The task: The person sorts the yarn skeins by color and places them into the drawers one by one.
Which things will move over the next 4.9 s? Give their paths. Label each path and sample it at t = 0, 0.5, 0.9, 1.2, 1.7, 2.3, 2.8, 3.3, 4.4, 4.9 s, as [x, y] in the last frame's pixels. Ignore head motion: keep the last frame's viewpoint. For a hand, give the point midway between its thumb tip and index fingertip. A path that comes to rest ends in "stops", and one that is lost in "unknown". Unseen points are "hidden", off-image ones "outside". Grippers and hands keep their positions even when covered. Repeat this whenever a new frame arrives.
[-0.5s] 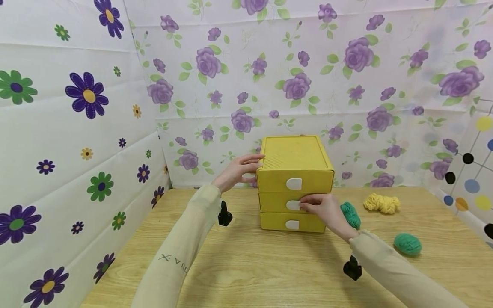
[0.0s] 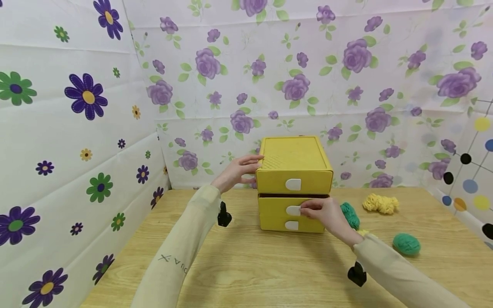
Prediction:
yellow middle drawer with white handle: [293, 209] [294, 214] [294, 219] [294, 221] [295, 224] stops
right hand: [296, 208] [298, 214] [299, 219] [299, 221] [299, 224] [301, 223] [314, 214] [339, 200] [358, 205] [358, 222]

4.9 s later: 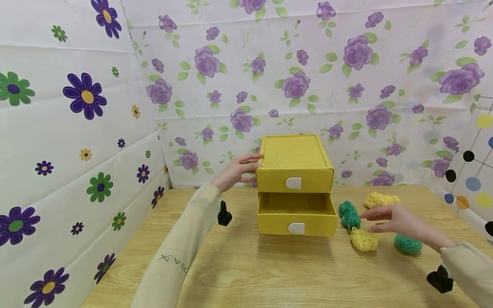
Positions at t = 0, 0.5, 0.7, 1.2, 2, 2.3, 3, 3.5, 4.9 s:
small round yellow yarn skein: [364, 240] [364, 240] [364, 240] [364, 242] [364, 229] [363, 223] [349, 198] [332, 194] [281, 194]
right hand: [359, 220] [358, 231] [356, 235] [355, 238] [359, 226] [359, 219] [348, 196] [333, 191] [277, 192]

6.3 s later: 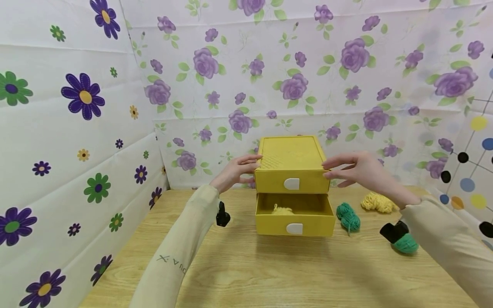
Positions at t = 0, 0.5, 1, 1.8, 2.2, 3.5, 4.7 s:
right hand: [322, 170] [346, 171] [363, 176] [372, 195] [370, 201] [380, 203] [375, 194]

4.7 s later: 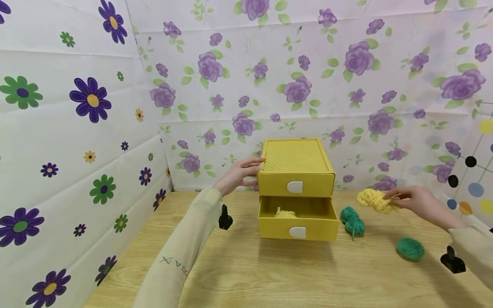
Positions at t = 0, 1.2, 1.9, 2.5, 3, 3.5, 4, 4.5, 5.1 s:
long yellow yarn skein: [377, 201] [336, 197] [312, 204] [305, 211] stops
right hand: [380, 198] [346, 194] [320, 199] [314, 200] [316, 196] [309, 203] [303, 219] [302, 227] [299, 227]

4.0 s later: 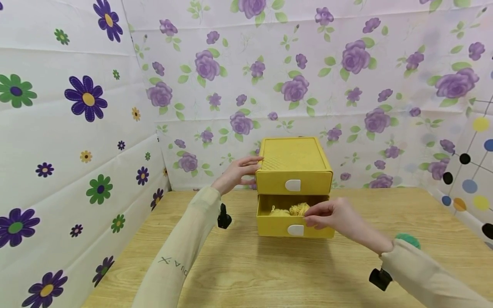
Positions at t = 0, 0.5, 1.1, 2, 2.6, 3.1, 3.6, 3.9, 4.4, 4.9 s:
yellow middle drawer with white handle: [296, 227] [296, 226] [294, 224] [293, 212] [293, 206] stops
right hand: [301, 217] [301, 224] [297, 224] [295, 212] [295, 206] [296, 205] [298, 215] [296, 220] [294, 223] [295, 226]

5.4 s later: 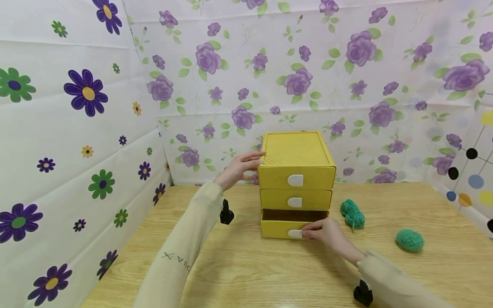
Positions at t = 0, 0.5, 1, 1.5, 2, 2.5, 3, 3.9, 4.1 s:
yellow bottom drawer with white handle: [294, 230] [295, 237] [296, 241] [296, 244] stops
right hand: [298, 230] [299, 237] [300, 242] [301, 245] [304, 247] [321, 231] [336, 214] [343, 202] [343, 203]

